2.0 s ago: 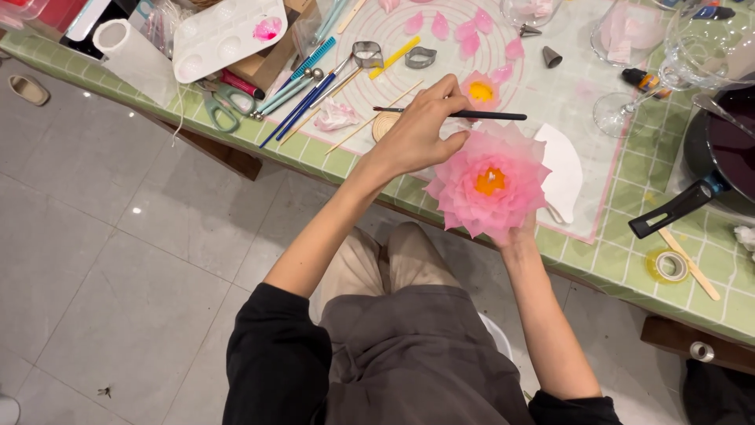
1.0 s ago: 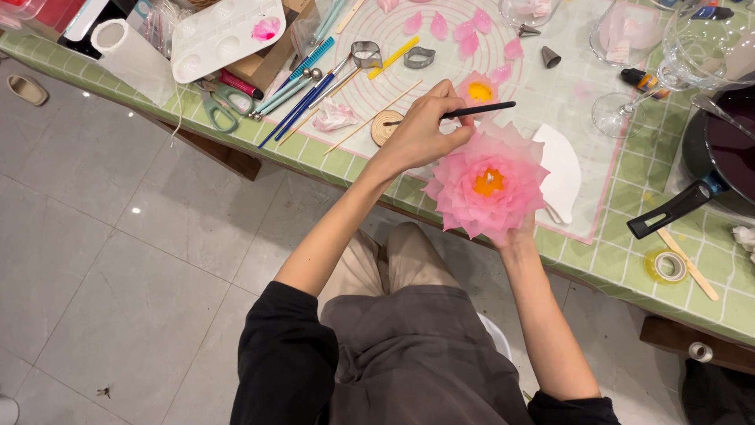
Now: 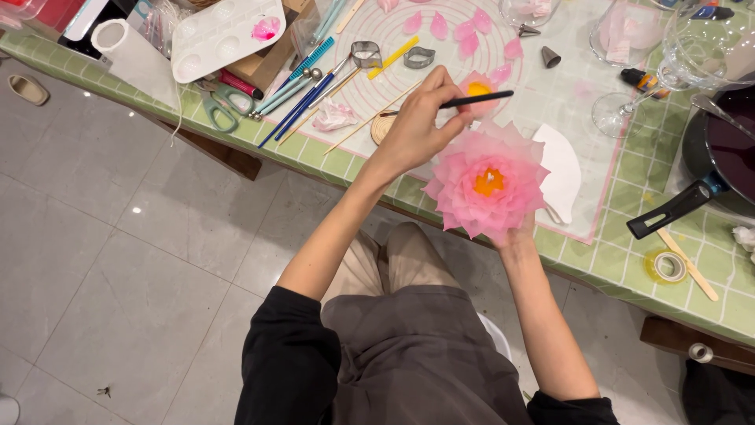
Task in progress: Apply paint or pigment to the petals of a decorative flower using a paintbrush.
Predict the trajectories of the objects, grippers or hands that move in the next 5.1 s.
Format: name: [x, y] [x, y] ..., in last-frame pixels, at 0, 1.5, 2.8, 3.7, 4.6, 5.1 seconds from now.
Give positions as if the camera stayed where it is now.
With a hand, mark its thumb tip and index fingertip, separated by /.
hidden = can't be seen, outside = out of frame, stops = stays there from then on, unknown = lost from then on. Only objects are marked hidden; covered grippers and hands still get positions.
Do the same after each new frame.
black paintbrush: [448, 104] [437, 102] [310, 85] [207, 28] [409, 149] [409, 171]
left hand: [470, 119]/[464, 111] [458, 116]/[456, 112] [334, 91]/[311, 70] [205, 12]/[211, 22] [427, 144]/[423, 148] [433, 162]/[425, 159]

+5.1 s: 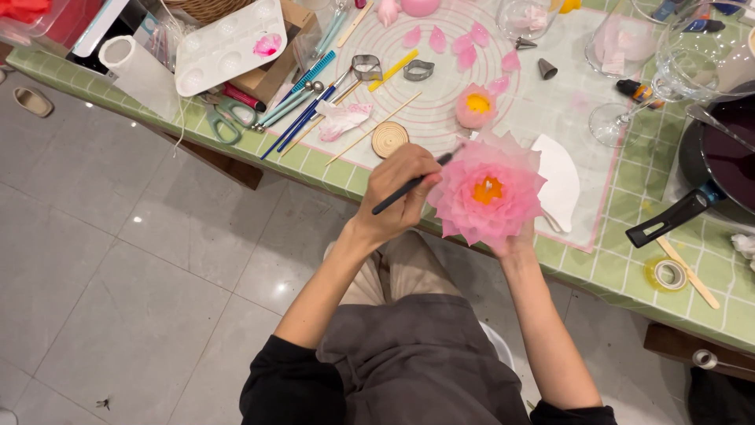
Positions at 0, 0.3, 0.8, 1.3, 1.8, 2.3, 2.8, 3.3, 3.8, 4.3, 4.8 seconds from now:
black paintbrush: [416, 181] [416, 178] [437, 184] [411, 169] [418, 176] [398, 162] [407, 157] [398, 145] [400, 152] [381, 128] [383, 121]
left hand: [440, 172]/[432, 169] [437, 168]/[430, 168] [458, 184]/[449, 178] [432, 162]/[427, 164] [437, 177]/[427, 178] [423, 160]/[413, 162] [423, 159]/[416, 164] [422, 148]/[414, 152] [422, 151]/[415, 154] [384, 119]/[392, 131] [368, 104]/[382, 119]

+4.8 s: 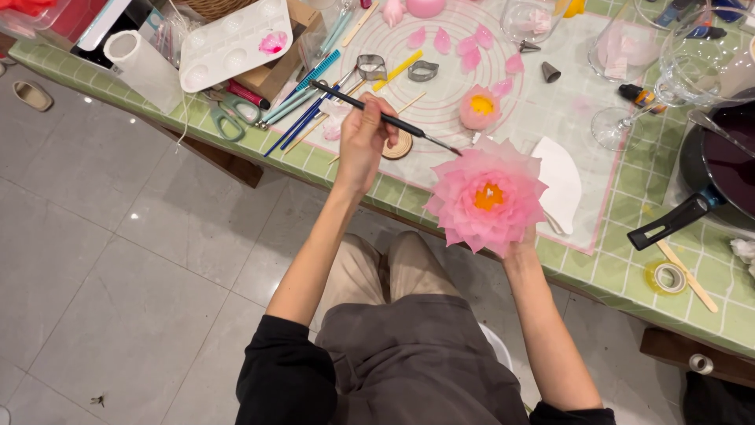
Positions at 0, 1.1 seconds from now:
black paintbrush: [387, 118] [365, 126]
left hand: [372, 101]/[386, 116] [353, 112]/[370, 126]

